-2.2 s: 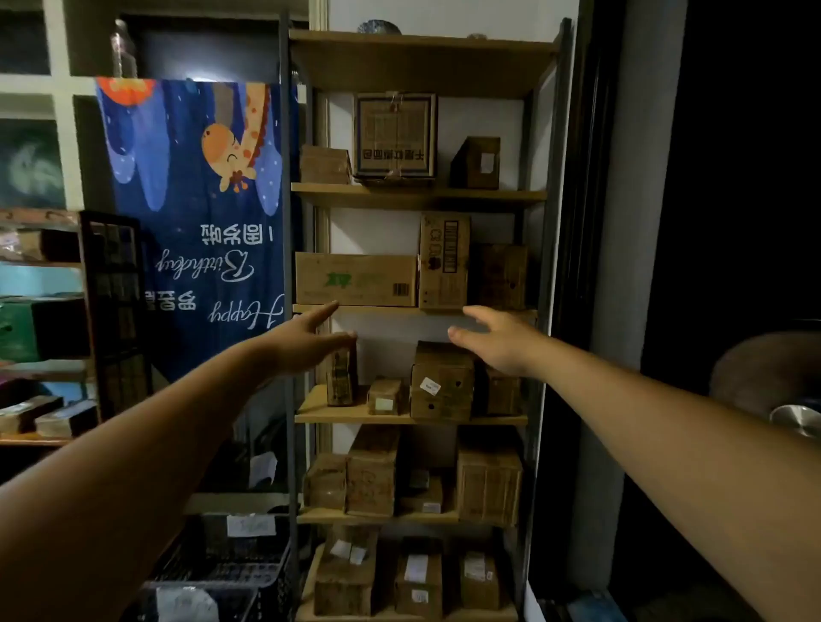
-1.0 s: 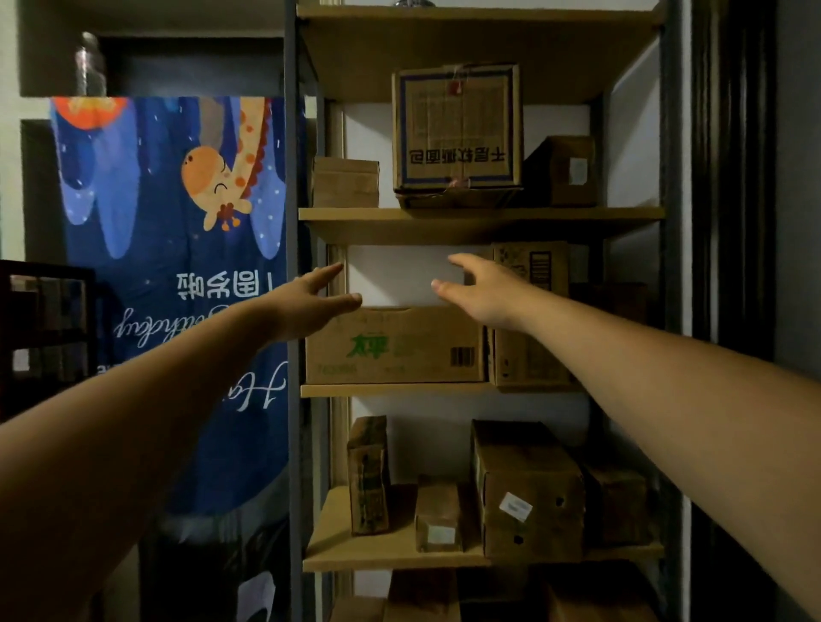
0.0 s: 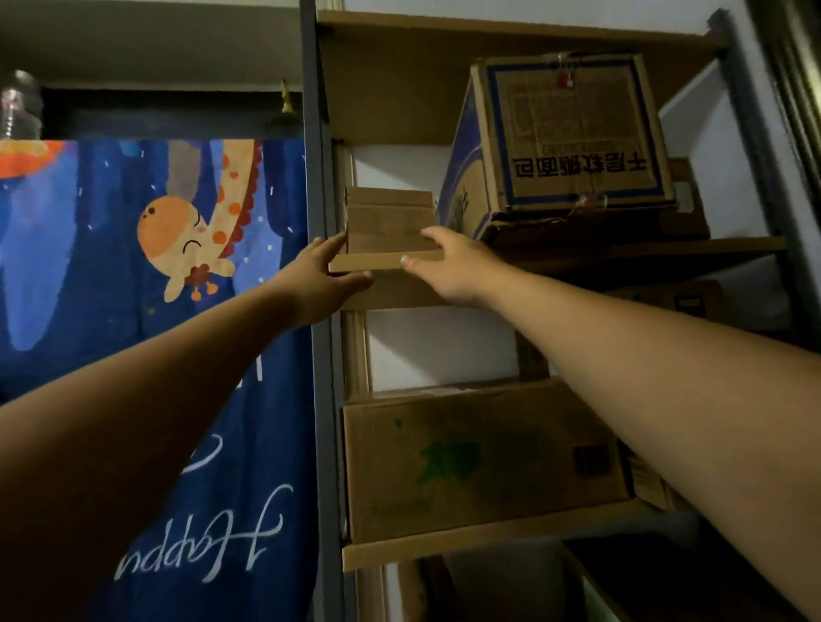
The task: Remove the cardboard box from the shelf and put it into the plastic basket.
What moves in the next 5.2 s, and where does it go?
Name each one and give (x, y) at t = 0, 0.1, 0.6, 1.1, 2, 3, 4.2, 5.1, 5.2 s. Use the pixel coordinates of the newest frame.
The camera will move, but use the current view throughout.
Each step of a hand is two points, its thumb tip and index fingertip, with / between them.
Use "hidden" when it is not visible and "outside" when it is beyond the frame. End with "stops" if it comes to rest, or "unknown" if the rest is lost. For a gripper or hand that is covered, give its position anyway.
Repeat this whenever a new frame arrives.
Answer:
small plain cardboard box: (391, 221) (391, 221) (390, 218) (388, 207) (394, 223) (391, 226) (403, 209) (391, 189) (392, 197)
left hand: (372, 269)/(344, 222) (373, 263)/(343, 217) (383, 249)/(356, 223) (376, 236)/(348, 204) (358, 228)/(329, 207) (354, 338)/(327, 297) (362, 268)/(340, 214) (354, 219)/(349, 182) (368, 241)/(358, 189)
right hand: (401, 254)/(420, 221) (395, 247)/(417, 216) (404, 240)/(424, 217) (404, 229)/(421, 200) (421, 231)/(455, 205) (453, 316)/(481, 276) (457, 270)/(481, 212) (411, 231)/(417, 185) (410, 236)/(418, 192)

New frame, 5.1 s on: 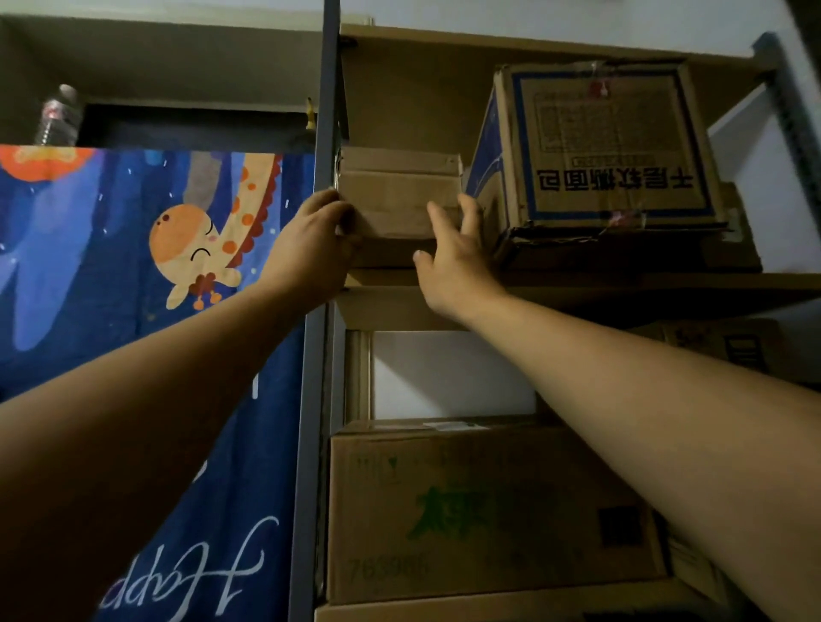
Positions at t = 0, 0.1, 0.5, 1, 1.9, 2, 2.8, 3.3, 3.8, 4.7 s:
small plain cardboard box: (400, 199) (402, 208) (397, 228) stops
large cardboard box with blue print: (594, 160) (594, 160) (594, 160) (594, 160) (594, 160) (594, 160) (597, 158) (636, 152) (661, 196) (820, 231)
left hand: (356, 228)/(354, 188) (371, 254)/(364, 197) (377, 296)/(355, 231) (378, 296)/(359, 236) (560, 269)/(505, 195) (585, 262)/(523, 190) (576, 201)/(543, 194) (633, 182)/(577, 160) (644, 190)/(564, 170) outside/(799, 231)
right hand: (420, 245)/(430, 196) (419, 251)/(431, 204) (404, 284)/(422, 234) (401, 286)/(417, 232) (624, 293)/(626, 224) (661, 287)/(662, 221) (692, 211)/(738, 173) (774, 203)/(820, 159) outside outside

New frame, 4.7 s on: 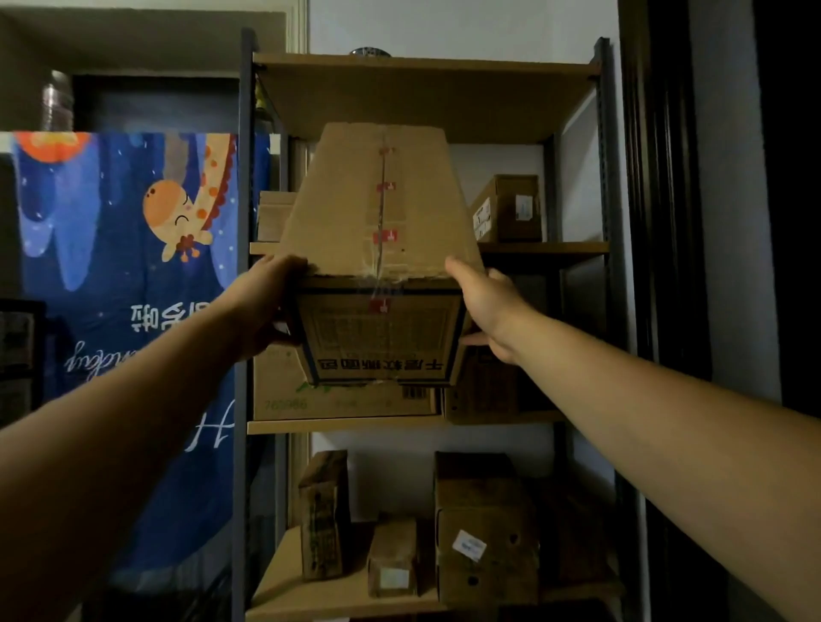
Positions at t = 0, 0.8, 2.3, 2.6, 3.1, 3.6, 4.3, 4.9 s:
large cardboard box with blue print: (381, 254) (394, 258) (386, 238) (385, 253) (383, 254) (392, 247) (404, 238) (380, 258)
left hand: (306, 261)/(312, 266) (329, 348)/(327, 323) (322, 292)/(296, 312) (312, 283)/(301, 281) (302, 305)/(313, 306) (301, 281)/(328, 311) (353, 284)/(325, 302) (325, 311)/(304, 313)
right hand: (447, 255)/(462, 272) (449, 326)/(481, 321) (391, 293)/(438, 251) (444, 297)/(466, 251) (465, 279)/(466, 248) (487, 277)/(474, 245) (432, 252)/(465, 247) (445, 302)/(462, 266)

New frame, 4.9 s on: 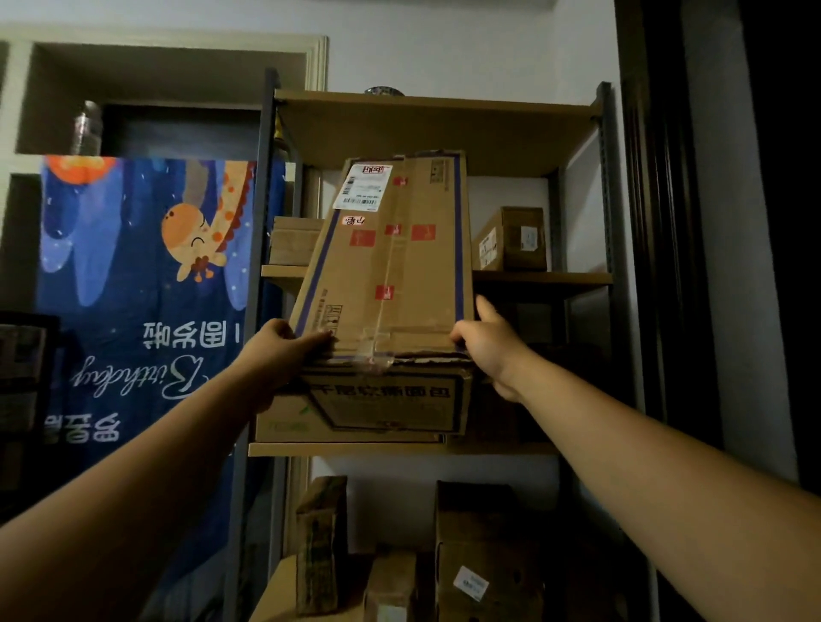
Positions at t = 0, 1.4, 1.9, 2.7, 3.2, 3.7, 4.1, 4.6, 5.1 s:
large cardboard box with blue print: (387, 285) (353, 329) (315, 398) (271, 586) (131, 615) (77, 534) (32, 520) outside outside
left hand: (333, 335)/(312, 336) (289, 446)/(275, 406) (194, 508)/(196, 454) outside outside outside outside outside outside
right hand: (450, 329)/(467, 294) (391, 437)/(448, 380) (365, 409)/(433, 374) (446, 458)/(535, 397) (415, 507)/(449, 488) (381, 557)/(405, 548) (346, 544)/(370, 535) (301, 575)/(278, 604) (206, 581)/(253, 529)

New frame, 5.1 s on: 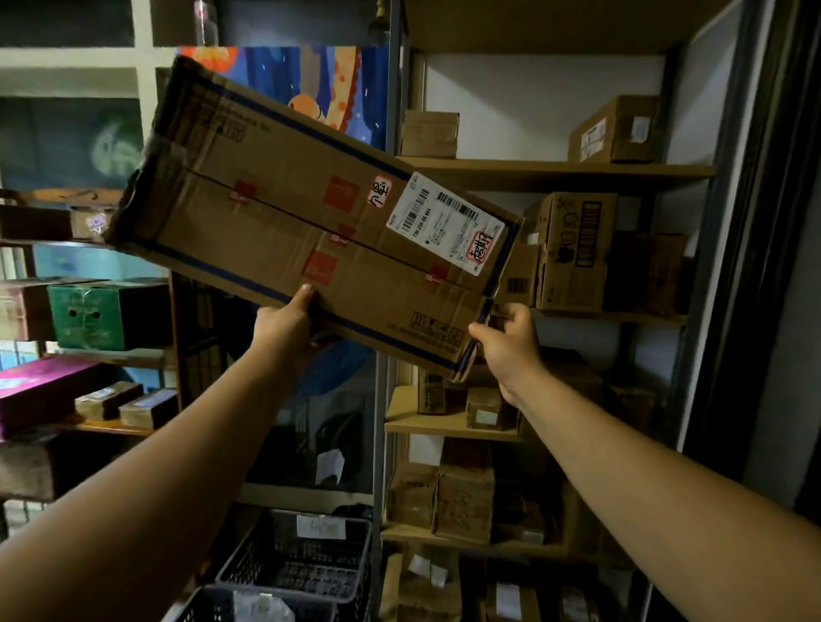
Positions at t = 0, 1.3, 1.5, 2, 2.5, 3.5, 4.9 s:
large cardboard box with blue print: (318, 224) (374, 264) (367, 282) (284, 329) (226, 355) (194, 402) (246, 417)
left hand: (309, 286)/(307, 295) (318, 321)/(288, 285) (318, 343)/(294, 298) (228, 395)/(224, 381) (161, 409)/(162, 398) (105, 413)/(121, 404) (184, 414)/(182, 403)
right hand: (471, 323)/(485, 306) (456, 350)/(467, 325) (445, 367)/(458, 340) (354, 394)/(370, 371) (272, 420)/(298, 402) (272, 364)/(306, 344) (322, 420)/(340, 414)

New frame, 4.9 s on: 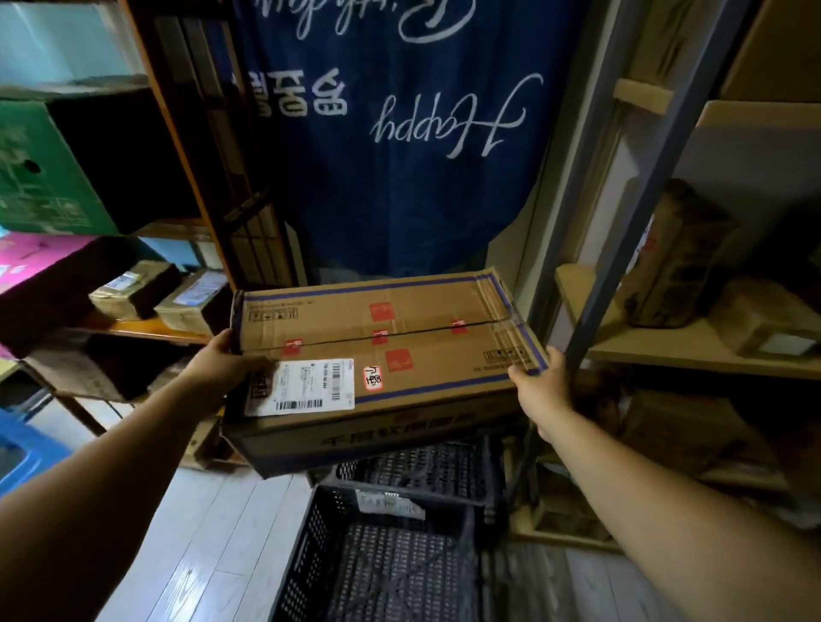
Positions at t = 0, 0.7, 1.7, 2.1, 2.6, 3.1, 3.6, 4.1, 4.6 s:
large cardboard box with blue print: (381, 365) (399, 379) (411, 448) stops
left hand: (275, 369)/(261, 341) (339, 389)/(331, 365) (364, 453)/(354, 434) (366, 468)/(362, 460) (371, 464)/(365, 452) (374, 448)/(365, 433) (362, 424)/(349, 404) (350, 432)/(341, 404) (405, 424)/(395, 350)
right hand: (514, 368)/(537, 351) (471, 397)/(505, 388) (460, 468)/(481, 460) (458, 477)/(474, 461) (458, 476)/(470, 461) (443, 463)/(460, 453) (433, 429)/(451, 419) (447, 435)/(475, 410) (539, 458)/(577, 396)

